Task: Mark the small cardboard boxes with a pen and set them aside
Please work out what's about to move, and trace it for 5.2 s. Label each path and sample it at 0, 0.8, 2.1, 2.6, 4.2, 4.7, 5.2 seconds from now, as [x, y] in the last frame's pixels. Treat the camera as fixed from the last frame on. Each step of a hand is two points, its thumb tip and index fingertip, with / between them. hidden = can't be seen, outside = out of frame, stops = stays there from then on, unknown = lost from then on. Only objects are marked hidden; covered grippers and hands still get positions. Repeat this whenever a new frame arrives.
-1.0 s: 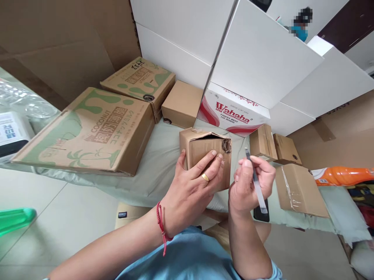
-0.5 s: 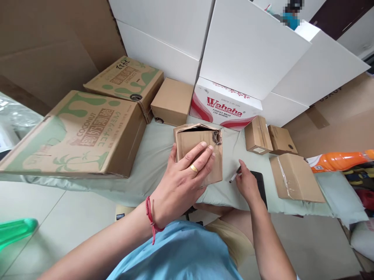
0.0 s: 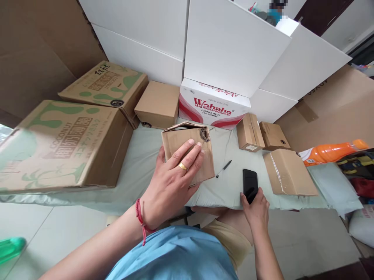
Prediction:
small cardboard box with torn flap: [188, 149] [192, 149] [179, 144] [151, 138] [144, 142] stops
black smartphone: [250, 185] [253, 193] [251, 174] [254, 184] [253, 188] stops
left hand: [196, 175]/[205, 154] [200, 175]/[210, 154] [178, 175]/[184, 155] [152, 159]/[134, 139] [151, 184]/[145, 173] [163, 190]/[171, 191] [174, 185]/[186, 174]
right hand: [244, 194]/[260, 189] [247, 197]/[258, 194] [237, 176]/[256, 167] [246, 188]/[261, 184] [165, 155]/[170, 140] [291, 195]/[297, 193] [283, 185]/[304, 177]

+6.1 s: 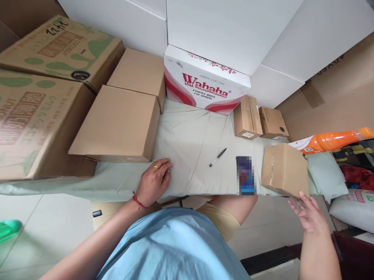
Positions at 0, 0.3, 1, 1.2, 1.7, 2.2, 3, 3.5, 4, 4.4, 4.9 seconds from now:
black and clear pen: [218, 157] [218, 157] [218, 157] [223, 157] [269, 160] stops
taped brown cardboard box: [285, 170] [291, 182] [295, 190] [307, 201] [326, 209] [214, 192] [221, 174] [215, 173] [208, 166] [204, 165] [198, 166]
left hand: [167, 170]/[174, 166] [168, 170]/[174, 167] [210, 163]/[209, 160] [222, 164]/[220, 162] [258, 164]/[256, 166] [170, 187]/[168, 158] [187, 232]/[207, 203] [156, 190]/[169, 170] [171, 174]/[173, 164] [162, 171]/[165, 165] [150, 169]/[159, 170]
right hand: [297, 192]/[305, 197] [296, 205]/[296, 211] [304, 216]/[295, 206] [317, 233]/[308, 217] [335, 248]/[335, 231] [245, 184]/[228, 182] [236, 190]/[230, 190] [236, 186]/[230, 190] [245, 191]/[238, 185] [241, 204]/[243, 184] [232, 199]/[229, 190]

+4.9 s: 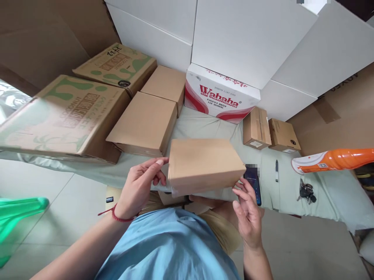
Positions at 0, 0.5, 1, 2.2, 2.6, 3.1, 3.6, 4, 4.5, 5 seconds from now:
black and clear pen: [277, 171] [277, 171] [277, 171] [277, 171] [277, 171] [277, 169] [295, 178] [289, 166] [242, 146] [241, 148]
taped brown cardboard box: [206, 165] [215, 173] [208, 162] [208, 175] [210, 181] [209, 182] stops
left hand: [165, 159]/[171, 164] [181, 200]/[191, 177] [177, 184]/[180, 161] [176, 181]/[176, 162] [196, 143]/[203, 140] [223, 190]/[231, 174] [223, 190]/[231, 174] [221, 186]/[221, 162] [222, 176]/[223, 157] [224, 176]/[223, 155]
right hand: [235, 203]/[233, 193] [242, 189]/[244, 181] [236, 196]/[240, 183] [235, 196]/[230, 195] [222, 229]/[212, 222] [274, 170]/[278, 173] [292, 174]/[293, 172] [298, 165]/[292, 166] [233, 138]/[232, 143] unknown

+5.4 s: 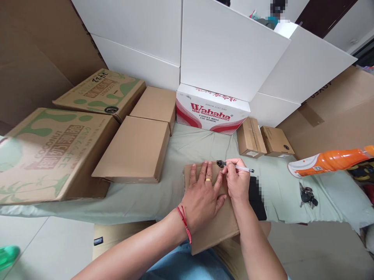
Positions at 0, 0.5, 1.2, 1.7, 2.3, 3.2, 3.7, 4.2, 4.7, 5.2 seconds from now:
black and clear pen: [240, 168] [239, 169] [243, 171] [240, 169] [239, 168] [269, 185] [283, 199] [276, 192] stops
taped brown cardboard box: [212, 206] [211, 207] [211, 207] [211, 206] [210, 205] [211, 206] [214, 199] [213, 192] stops
left hand: [226, 195]/[222, 172] [225, 195]/[227, 173] [226, 195]/[226, 176] [226, 195]/[226, 175] [226, 196]/[227, 175] [221, 193]/[221, 178] [228, 255]/[234, 224] [213, 227]/[226, 209] stops
right hand: [228, 162]/[227, 164] [229, 164]/[228, 167] [234, 165]/[232, 168] [231, 162]/[230, 164] [230, 162]/[229, 164] [261, 178]/[259, 174] [281, 203]/[284, 193] [249, 207]/[266, 206] [249, 206]/[264, 201] [247, 208]/[261, 198]

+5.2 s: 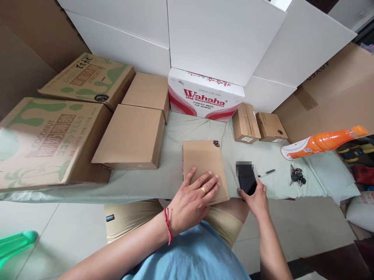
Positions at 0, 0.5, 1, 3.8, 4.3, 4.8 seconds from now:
black smartphone: [247, 178] [238, 167] [219, 164] [239, 175] stops
taped brown cardboard box: [205, 172] [203, 171] [200, 169] [58, 67] stops
narrow cardboard box with white label: [246, 124] [246, 124] [246, 124] [246, 124] [246, 124] [258, 124]
right hand: [240, 187]/[254, 179] [223, 179]/[240, 165] [208, 178]/[231, 163] [240, 207]/[234, 192] [242, 136]/[268, 129] [256, 138]/[270, 134]

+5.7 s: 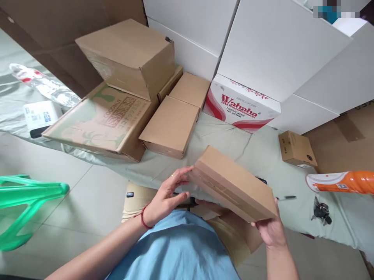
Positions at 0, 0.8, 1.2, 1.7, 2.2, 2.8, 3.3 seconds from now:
narrow cardboard box with white label: [234, 185] [234, 194] [238, 201] [240, 191] [241, 191] [242, 185] [237, 182]
left hand: [190, 190]/[194, 168] [197, 178]/[193, 182] [196, 173]/[196, 176] [196, 175]/[198, 169] [200, 182]/[195, 169] [199, 188]/[202, 168] [198, 175]/[198, 167]
right hand: [272, 196]/[257, 191] [280, 204]/[268, 190] [277, 226]/[283, 199] [279, 203]/[268, 194] [274, 205]/[263, 198] [274, 208]/[270, 194] [263, 211]/[265, 189]

